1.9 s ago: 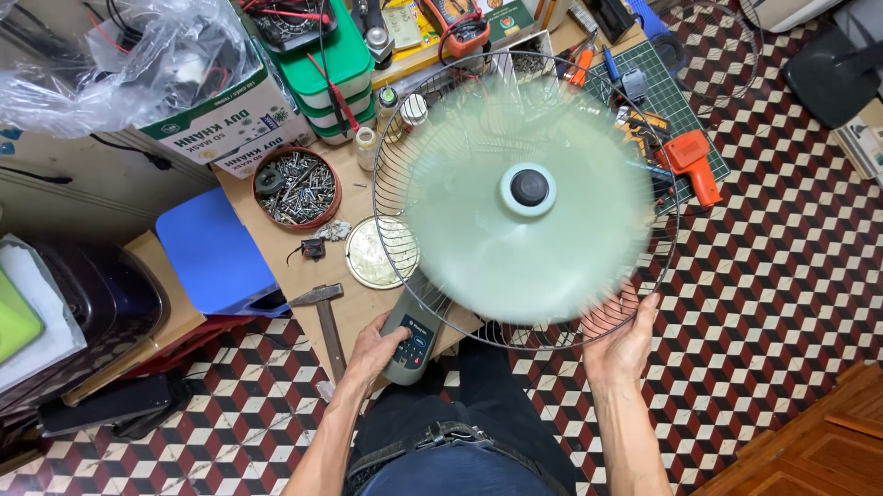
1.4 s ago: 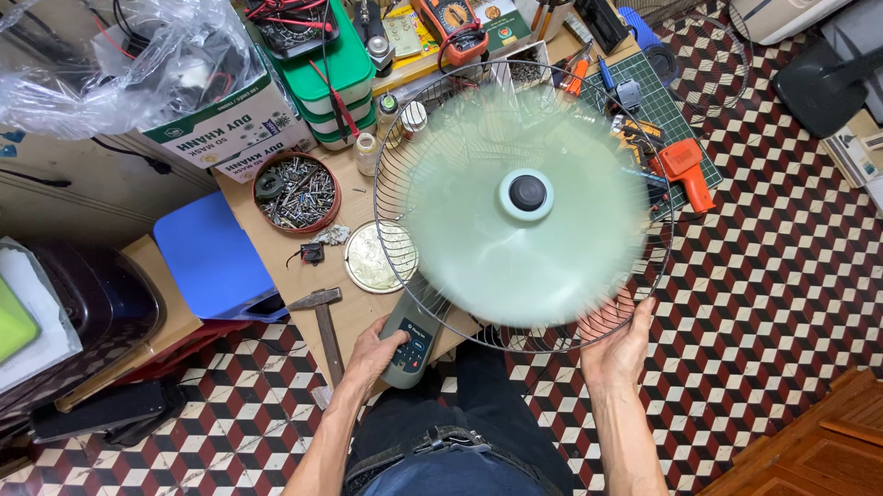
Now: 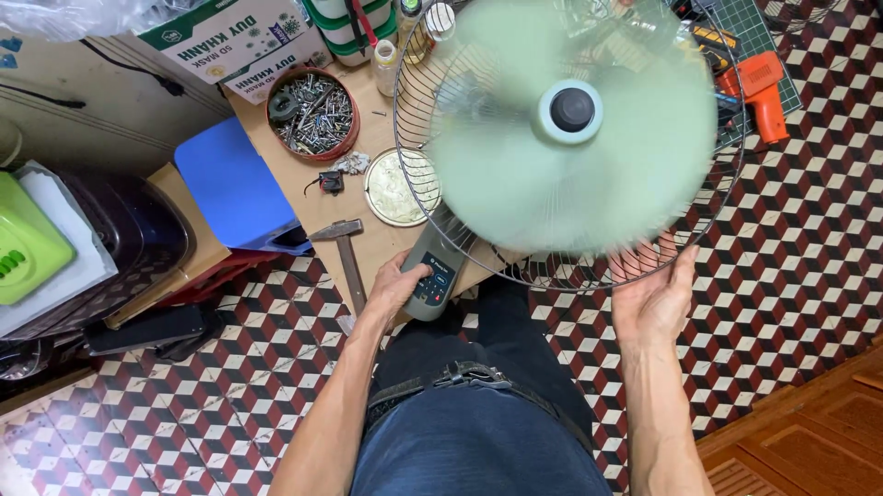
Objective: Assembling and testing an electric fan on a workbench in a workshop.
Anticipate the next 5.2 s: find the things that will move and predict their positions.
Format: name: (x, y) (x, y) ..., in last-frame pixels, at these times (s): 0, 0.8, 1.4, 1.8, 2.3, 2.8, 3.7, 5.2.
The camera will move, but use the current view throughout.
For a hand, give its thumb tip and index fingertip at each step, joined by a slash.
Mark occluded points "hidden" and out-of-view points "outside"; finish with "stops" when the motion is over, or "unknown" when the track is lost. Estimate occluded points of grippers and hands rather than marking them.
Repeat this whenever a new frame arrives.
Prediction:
left hand: (427, 271)/(421, 252) (414, 262)/(419, 256) (429, 269)/(420, 253) (426, 268)/(416, 252) (425, 266)/(414, 250) (423, 260)/(414, 248) (413, 247)/(392, 233) (417, 209)/(402, 181)
right hand: (698, 248)/(657, 219) (699, 248)/(656, 217) (692, 251)/(649, 242) (689, 256)/(646, 227) (686, 256)/(648, 229) (683, 258)/(644, 230) (687, 263)/(647, 235) (678, 265)/(639, 237)

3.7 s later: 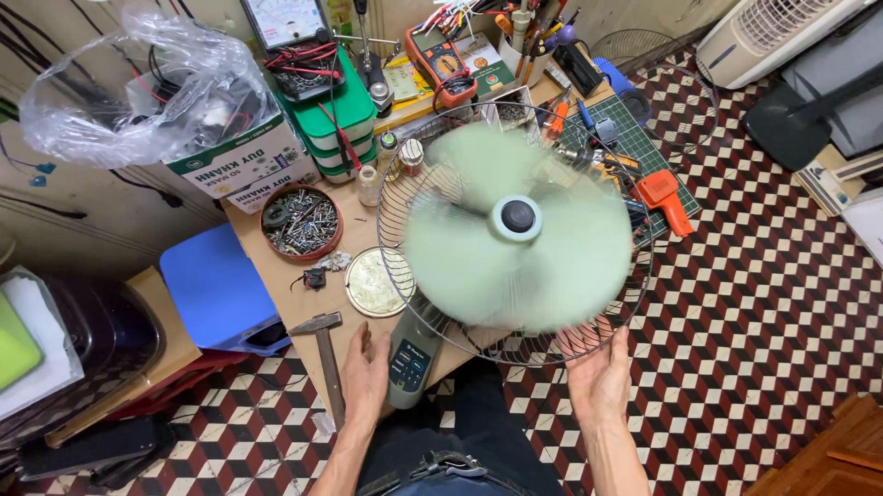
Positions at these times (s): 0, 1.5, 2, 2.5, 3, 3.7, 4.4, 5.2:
left hand: (390, 338)/(369, 327) (393, 301)/(378, 278) (395, 301)/(384, 277) (395, 302)/(385, 279) (395, 303)/(386, 280) (396, 302)/(387, 281) (393, 304)/(389, 284) (393, 305)/(387, 291)

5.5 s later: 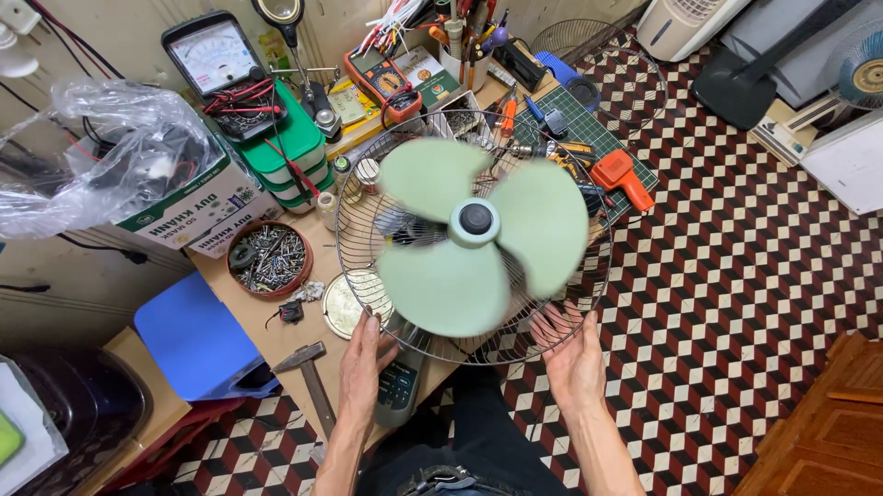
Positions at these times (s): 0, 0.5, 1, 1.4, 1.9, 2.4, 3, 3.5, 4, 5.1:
left hand: (368, 323)/(368, 309) (368, 322)/(370, 311) (369, 323)/(373, 312) (369, 323)/(374, 313) (368, 323)/(377, 312) (369, 322)/(378, 312) (370, 322)/(372, 312) (375, 325)/(372, 310) (380, 327)/(374, 311) (391, 375)/(370, 358)
right hand: (594, 312)/(558, 296) (593, 312)/(561, 298) (594, 310)/(564, 293) (596, 310)/(564, 292) (593, 310)/(562, 295) (592, 309)/(558, 295) (572, 273)/(597, 243) (466, 235)/(471, 197) (460, 231)/(470, 193) (581, 312)/(555, 299)

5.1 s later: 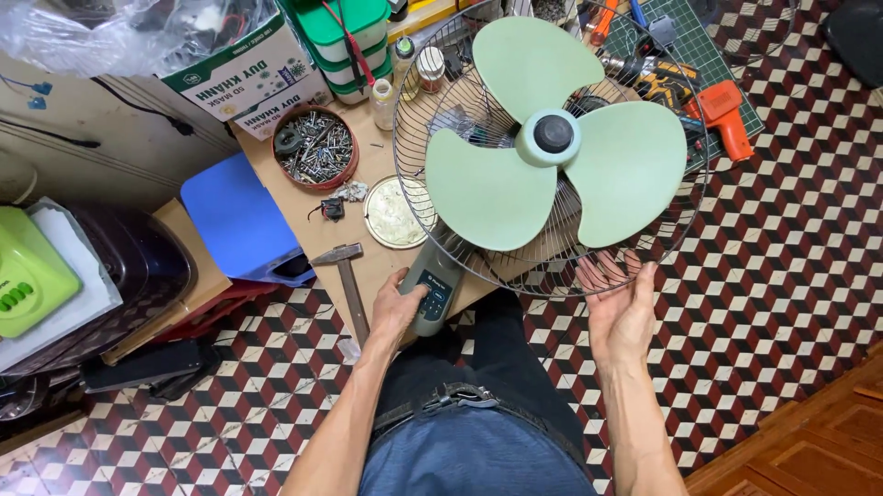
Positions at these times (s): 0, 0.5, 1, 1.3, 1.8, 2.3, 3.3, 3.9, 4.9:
right hand: (655, 268)/(623, 249) (607, 301)/(574, 291) (609, 301)/(581, 297) (605, 302)/(576, 296) (600, 300)/(569, 293) (594, 299)/(564, 293) stops

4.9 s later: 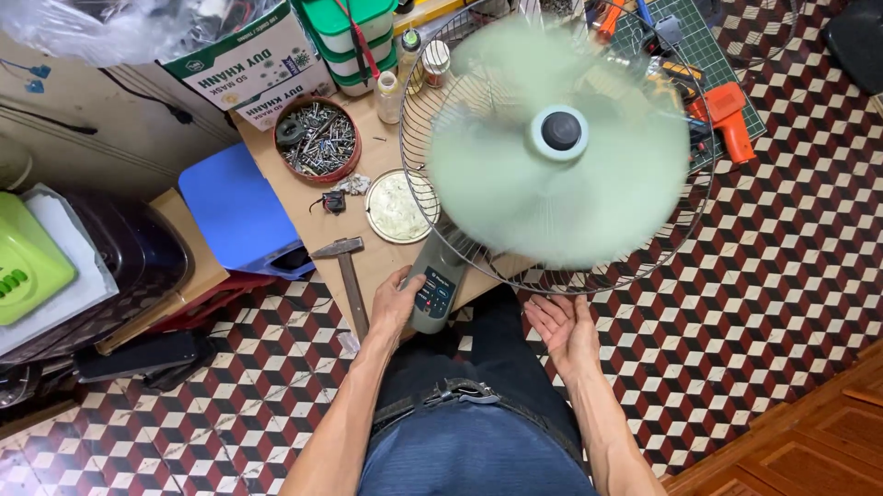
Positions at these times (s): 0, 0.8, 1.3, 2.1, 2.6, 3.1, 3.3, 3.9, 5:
left hand: (421, 277)/(411, 268) (416, 295)/(404, 273) (419, 284)/(407, 264) (422, 310)/(403, 285) (424, 300)/(408, 277) (429, 288)/(419, 272) (427, 289)/(416, 270) (428, 285)/(418, 267) (422, 286)/(406, 270)
right hand: (585, 296)/(551, 293) (667, 274)/(620, 246) (658, 277)/(611, 250) (610, 281)/(568, 265) (611, 282)/(570, 267) (616, 288)/(577, 272) (614, 286)/(576, 270) (611, 284)/(573, 269) (636, 292)/(596, 281)

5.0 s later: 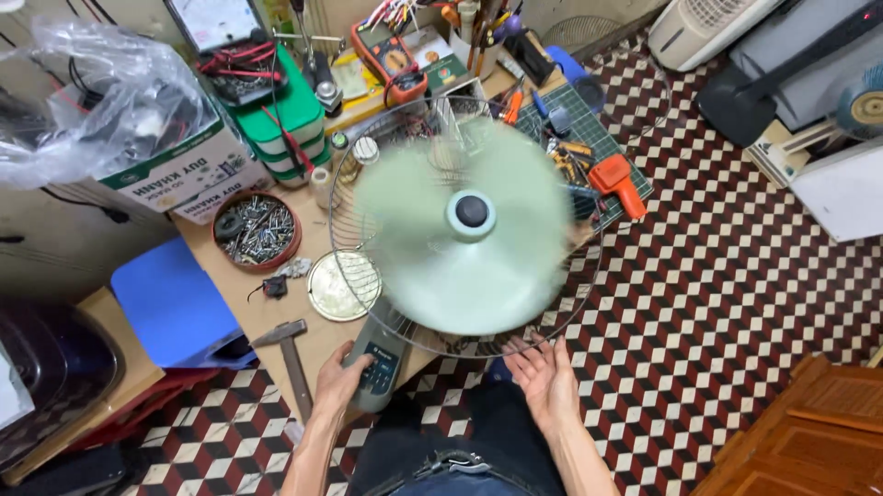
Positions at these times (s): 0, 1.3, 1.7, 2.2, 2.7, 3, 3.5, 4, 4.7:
electric fan with pale green blades: (470, 215) (430, 230) stops
round wire front fan grille: (589, 92) (589, 92) (589, 92) (589, 92) (589, 92) (589, 92) (589, 92) (589, 92) (646, 55)
left hand: (367, 358)/(354, 344) (697, 256)/(685, 244) (668, 188)/(650, 169) (571, 111)/(549, 86) (558, 115)/(538, 83) (555, 113)/(536, 84) (553, 114)/(534, 84) (554, 113)/(532, 83) (566, 105)/(544, 74)
right hand: (563, 337)/(530, 331) (664, 228)/(634, 241) (637, 160)/(621, 162) (564, 78)/(557, 81) (548, 78)/(542, 73) (547, 80)/(540, 76) (566, 77)/(563, 75) (616, 183)/(613, 187) (695, 113)/(687, 109)

